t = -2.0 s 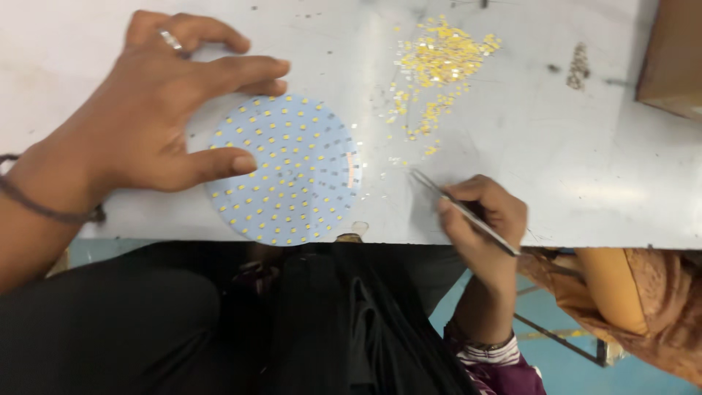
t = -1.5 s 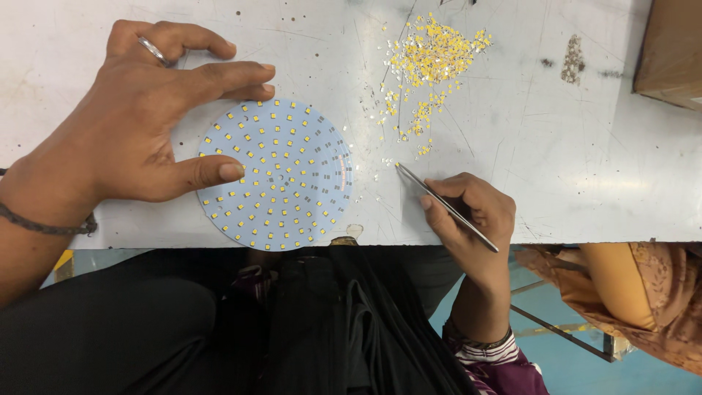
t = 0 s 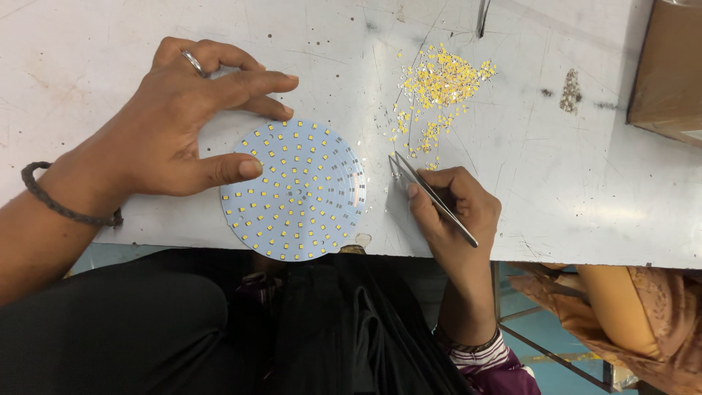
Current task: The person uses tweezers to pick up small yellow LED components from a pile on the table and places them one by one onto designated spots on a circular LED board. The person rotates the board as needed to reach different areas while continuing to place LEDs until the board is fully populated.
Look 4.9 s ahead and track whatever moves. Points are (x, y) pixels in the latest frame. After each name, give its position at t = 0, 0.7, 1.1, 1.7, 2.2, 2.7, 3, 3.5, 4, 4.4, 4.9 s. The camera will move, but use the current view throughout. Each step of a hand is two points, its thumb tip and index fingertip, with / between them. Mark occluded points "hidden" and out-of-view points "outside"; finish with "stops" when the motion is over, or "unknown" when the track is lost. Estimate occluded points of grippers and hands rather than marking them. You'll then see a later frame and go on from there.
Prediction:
metal tweezers: (437, 201) (430, 208) (404, 221) (450, 185) (429, 182) (430, 212) (413, 234) (471, 188) (420, 232) (410, 236) (470, 185)
round pale blue LED board: (293, 191) (290, 189) (286, 192) (286, 189) (290, 190) (292, 188) (291, 191) (282, 205) (295, 190) (294, 193) (301, 187)
left hand: (264, 180)/(290, 83) (268, 175)/(292, 79) (271, 174)/(289, 88) (268, 175)/(292, 86) (267, 178)/(293, 87) (270, 179)/(300, 87) (274, 187)/(300, 95) (252, 187)/(280, 92) (273, 173)/(298, 76) (274, 175)/(300, 83) (272, 177)/(299, 87)
right hand: (414, 184)/(425, 179) (404, 193)/(409, 189) (377, 220)/(384, 206) (428, 167)/(431, 167) (407, 169)/(415, 164) (398, 201)/(405, 193) (385, 231)/(393, 221) (491, 186)/(482, 201) (394, 230)/(402, 218) (382, 234)/(393, 223) (452, 165)/(464, 165)

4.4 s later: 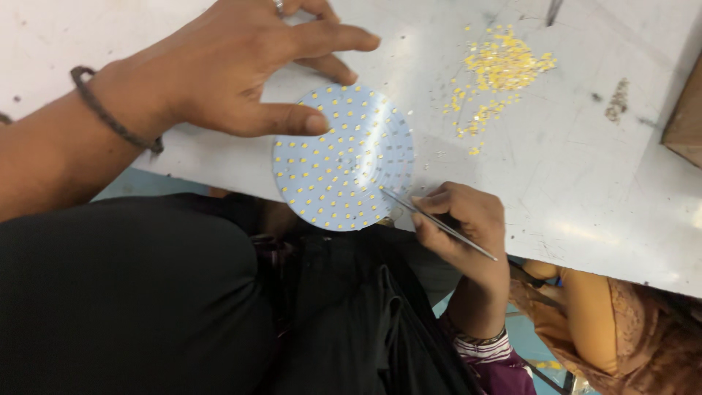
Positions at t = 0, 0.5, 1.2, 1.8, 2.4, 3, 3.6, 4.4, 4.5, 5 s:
metal tweezers: (440, 224) (505, 183) (471, 190) (466, 185) (466, 187) (474, 192) (461, 189) (449, 228) (447, 228) (496, 212)
right hand: (412, 217)/(424, 208) (490, 160)/(502, 162) (449, 170)/(459, 170) (445, 167)/(456, 165) (447, 170)/(455, 168) (454, 171)/(463, 169) (438, 173)/(448, 168) (419, 219)/(431, 210) (419, 217)/(430, 207) (473, 192)/(482, 192)

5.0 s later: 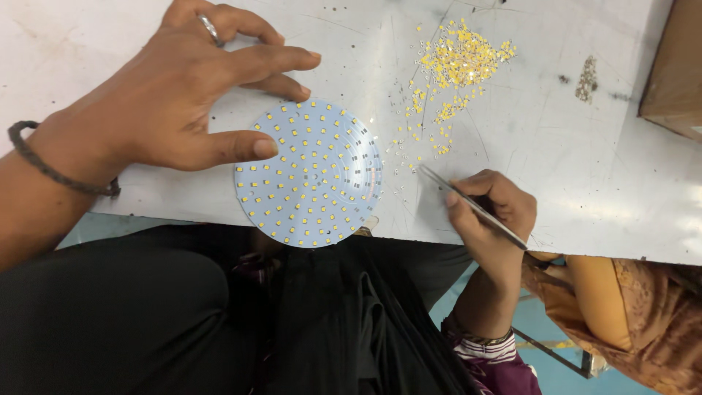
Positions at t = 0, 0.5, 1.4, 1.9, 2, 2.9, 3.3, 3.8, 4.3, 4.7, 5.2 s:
metal tweezers: (474, 207) (466, 206) (415, 254) (462, 208) (465, 207) (420, 260) (419, 259) (470, 196) (469, 200) (469, 200) (432, 235)
right hand: (449, 190)/(458, 189) (441, 192)/(450, 186) (390, 243)/(405, 235) (440, 192)/(449, 190) (444, 190)/(453, 187) (394, 245)/(410, 240) (396, 245)/(409, 239) (450, 181)/(459, 175) (446, 184)/(456, 180) (448, 186)/(454, 180) (404, 229)/(417, 222)

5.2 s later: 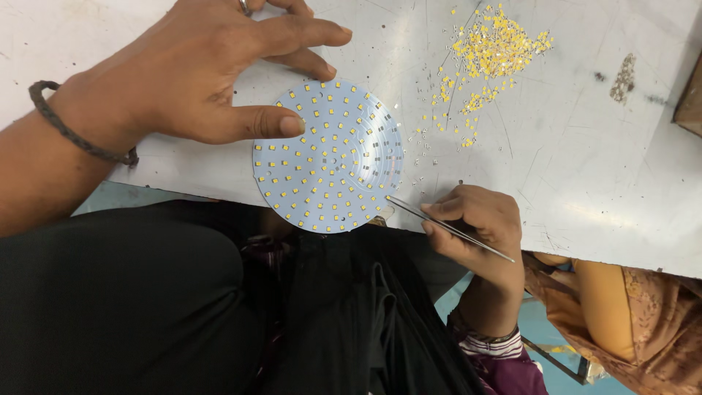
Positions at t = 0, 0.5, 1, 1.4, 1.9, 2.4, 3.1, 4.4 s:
metal tweezers: (451, 229) (529, 172) (488, 206) (473, 203) (454, 225) (460, 216) (477, 273) (474, 186)
left hand: (306, 136)/(335, 34) (301, 138)/(338, 40) (299, 133)/(337, 39) (301, 134)/(339, 38) (304, 136)/(338, 32) (305, 137)/(340, 33) (265, 35)/(243, 14) (286, 9)/outside
right hand: (422, 222)/(436, 215) (514, 148)/(522, 150) (465, 188)/(475, 186) (447, 191)/(460, 185) (427, 221)/(439, 208) (429, 212)/(440, 200) (469, 265)/(466, 255) (448, 174)/(459, 163)

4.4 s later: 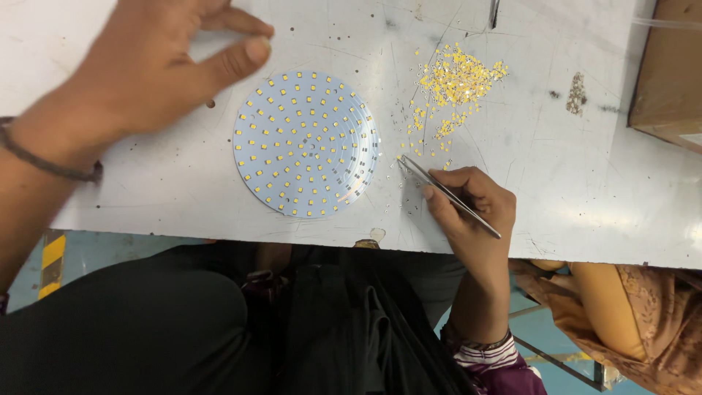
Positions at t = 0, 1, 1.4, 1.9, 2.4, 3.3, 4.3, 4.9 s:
metal tweezers: (451, 197) (453, 200) (426, 228) (415, 222) (461, 191) (453, 190) (365, 253) (448, 193)
round pale blue LED board: (306, 144) (307, 169) (304, 171) (302, 172) (304, 169) (303, 168) (301, 164) (301, 163)
left hand: (273, 60)/(262, 7) (301, 125)/(321, 44) (295, 145)/(326, 54) (295, 147)/(325, 58) (292, 148)/(327, 60) (291, 147)/(323, 59) (297, 137)/(321, 47) (290, 140)/(325, 50)
right hand: (427, 189)/(436, 178) (428, 188)/(436, 181) (394, 217)/(404, 210) (387, 218)/(395, 205) (439, 175)/(447, 172) (430, 180)/(440, 171) (346, 230)/(365, 231) (433, 171)/(441, 171)

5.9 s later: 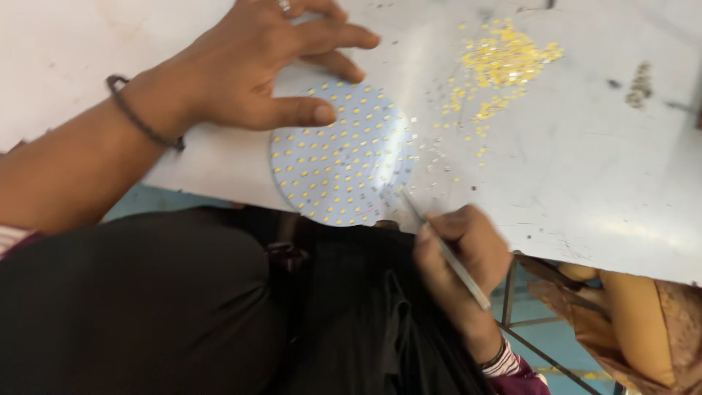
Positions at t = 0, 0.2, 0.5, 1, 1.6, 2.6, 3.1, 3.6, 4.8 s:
metal tweezers: (448, 252) (401, 260) (394, 255) (507, 235) (489, 229) (400, 261) (510, 217) (510, 215) (414, 260)
round pale blue LED board: (341, 154) (343, 149) (343, 149) (351, 149) (355, 147) (340, 151) (352, 148) (354, 147) (342, 144)
right hand: (423, 225)/(437, 230) (381, 233)/(400, 236) (376, 229)/(393, 231) (486, 208)/(497, 211) (470, 210)/(485, 213) (379, 237)/(395, 238) (496, 192)/(502, 195) (496, 191)/(503, 192) (392, 236)/(412, 243)

